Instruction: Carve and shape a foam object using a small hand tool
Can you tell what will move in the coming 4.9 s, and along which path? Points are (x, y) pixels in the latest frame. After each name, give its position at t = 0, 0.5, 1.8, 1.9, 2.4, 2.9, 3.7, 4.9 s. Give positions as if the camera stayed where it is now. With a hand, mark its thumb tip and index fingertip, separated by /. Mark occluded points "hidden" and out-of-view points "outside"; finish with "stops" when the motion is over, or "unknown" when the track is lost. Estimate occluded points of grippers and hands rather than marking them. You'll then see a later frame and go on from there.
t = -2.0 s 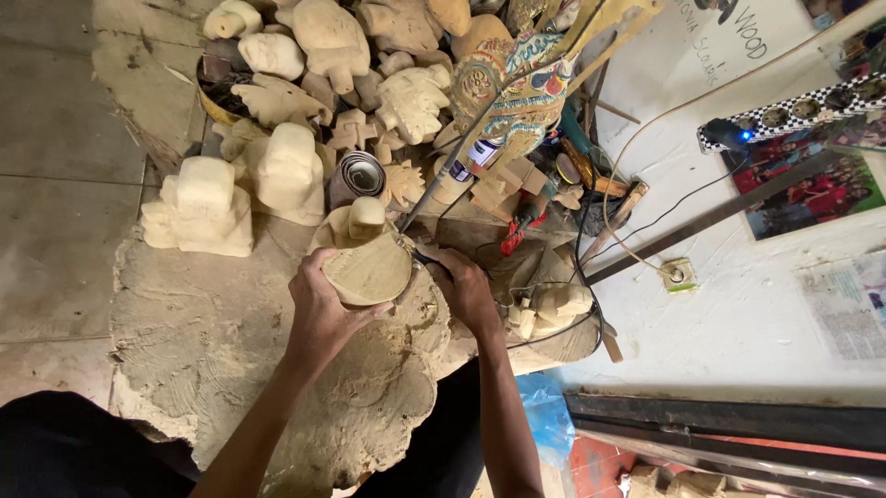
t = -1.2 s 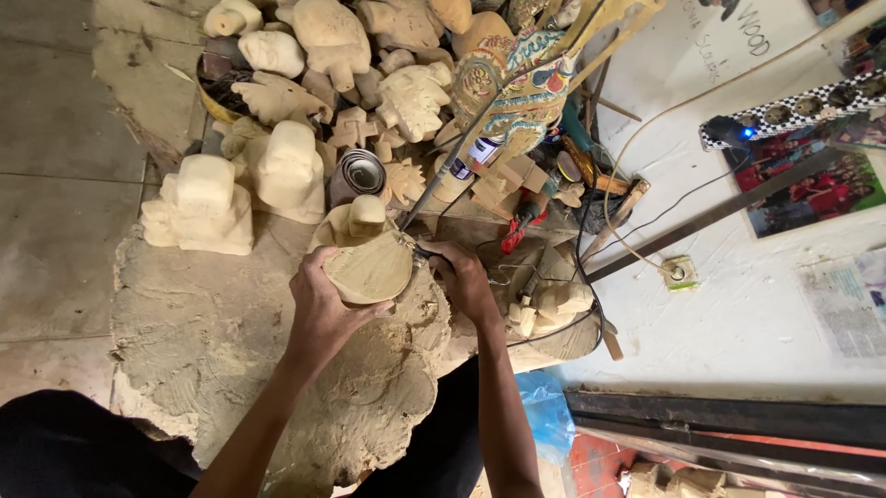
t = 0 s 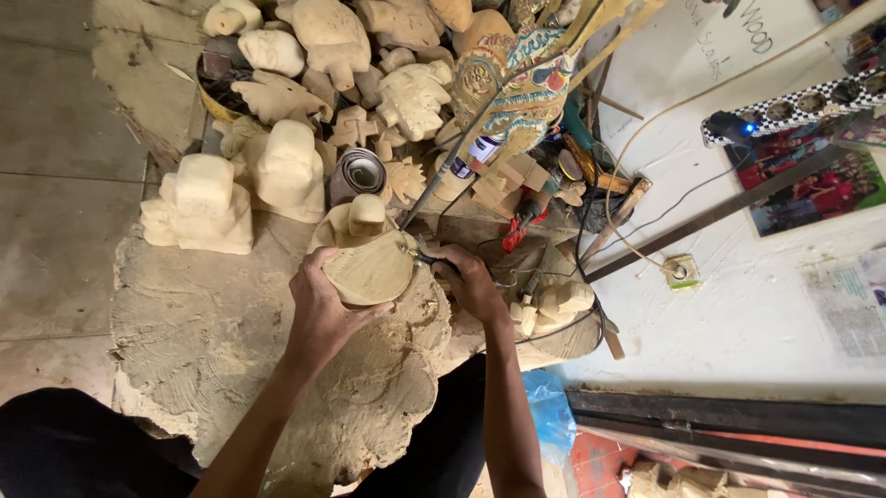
small black corded rotary tool: (428, 259) (424, 261) (425, 260) (425, 265) (427, 269) (426, 276) (424, 282) (411, 297)
right hand: (430, 265)/(424, 251) (429, 264)/(421, 252) (428, 267)/(423, 254) (428, 272)/(423, 258) (429, 273)/(424, 267) (427, 281)/(425, 276) (431, 287)/(421, 280) (408, 298)/(404, 297)

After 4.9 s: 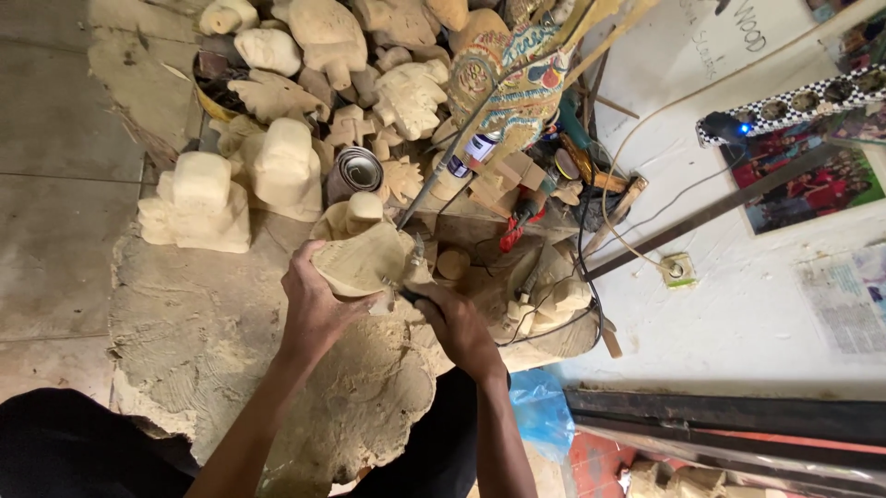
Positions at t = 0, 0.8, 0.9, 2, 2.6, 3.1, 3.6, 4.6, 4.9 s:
pale rounded carving block: (363, 261) (351, 260) (348, 262) (345, 255) (340, 253) (343, 256) stops
small black corded rotary tool: (411, 295) (413, 284) (414, 279) (398, 273) (398, 276) (400, 278) (420, 273) stops
left hand: (378, 305)/(318, 245) (370, 301)/(308, 235) (362, 305)/(304, 232) (354, 293)/(307, 202) (360, 286)/(302, 200) (362, 297)/(306, 204) (375, 305)/(305, 229) (381, 292)/(299, 227) (382, 289)/(303, 228)
right hand: (408, 296)/(405, 295) (412, 289)/(402, 275) (416, 284)/(407, 275) (409, 280)/(396, 263) (406, 283)/(395, 267) (409, 286)/(397, 269) (420, 278)/(415, 266) stops

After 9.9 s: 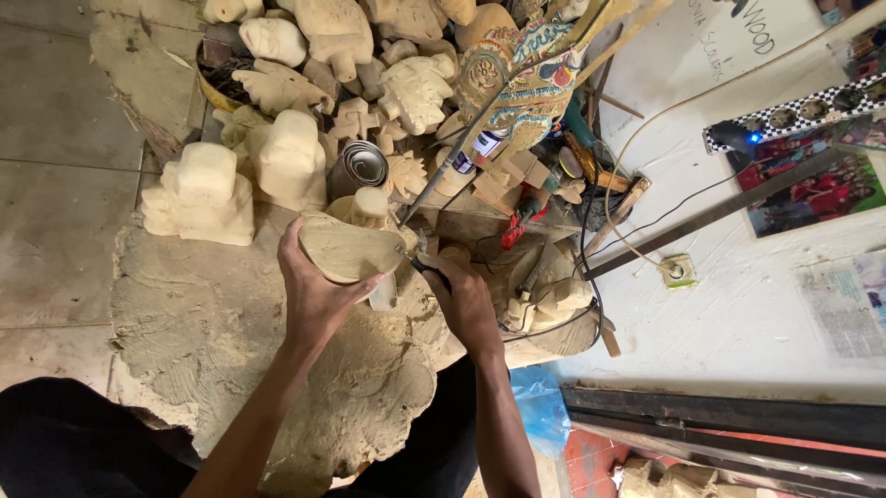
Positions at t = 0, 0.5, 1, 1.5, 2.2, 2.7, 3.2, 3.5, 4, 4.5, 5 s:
small black corded rotary tool: (421, 266) (416, 272) (414, 272) (409, 281) (401, 264) (391, 277) (386, 293) (383, 296) (381, 295) (387, 285) (388, 278)
left hand: (381, 281)/(299, 215) (378, 280)/(295, 217) (380, 286)/(293, 211) (383, 290)/(302, 209) (365, 293)/(314, 204) (379, 330)/(299, 248) (396, 323)/(311, 241) (375, 309)/(318, 227) (372, 296)/(330, 240) (368, 294)/(318, 219) (371, 295)/(316, 220)
right hand: (420, 270)/(418, 258) (417, 278)/(410, 265) (418, 279)/(411, 269) (411, 288)/(403, 276) (407, 270)/(399, 255) (397, 284)/(386, 273) (394, 296)/(382, 288) (392, 302)/(381, 290) (390, 302)/(379, 289) (394, 291)/(387, 282) (394, 290)/(387, 286)

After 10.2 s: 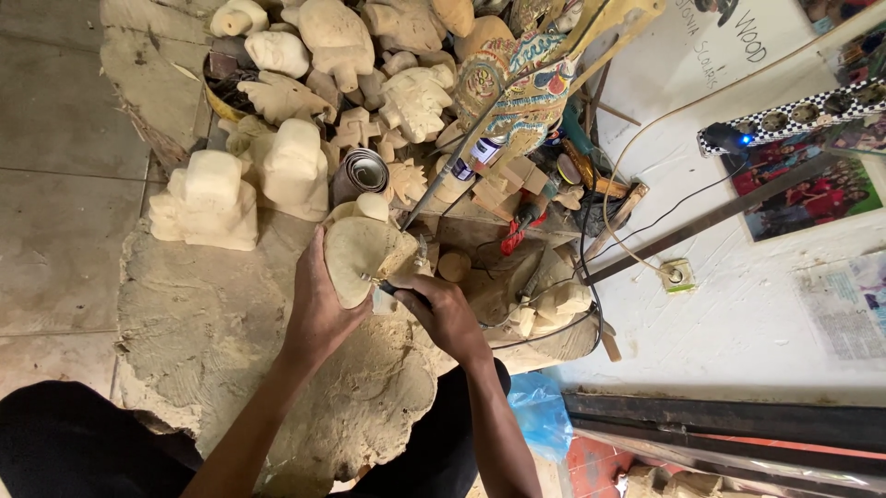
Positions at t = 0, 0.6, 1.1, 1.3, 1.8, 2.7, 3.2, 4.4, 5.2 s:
small black corded rotary tool: (388, 286) (401, 262) (398, 269) (402, 265) (407, 259) (404, 260) (413, 258) (384, 282) (388, 273)
right hand: (391, 293)/(386, 290) (399, 269)/(396, 258) (396, 276)/(394, 264) (401, 271)/(398, 259) (404, 263)/(401, 251) (404, 268)/(401, 256) (413, 260)/(412, 251) (388, 289)/(381, 278) (392, 279)/(384, 273)

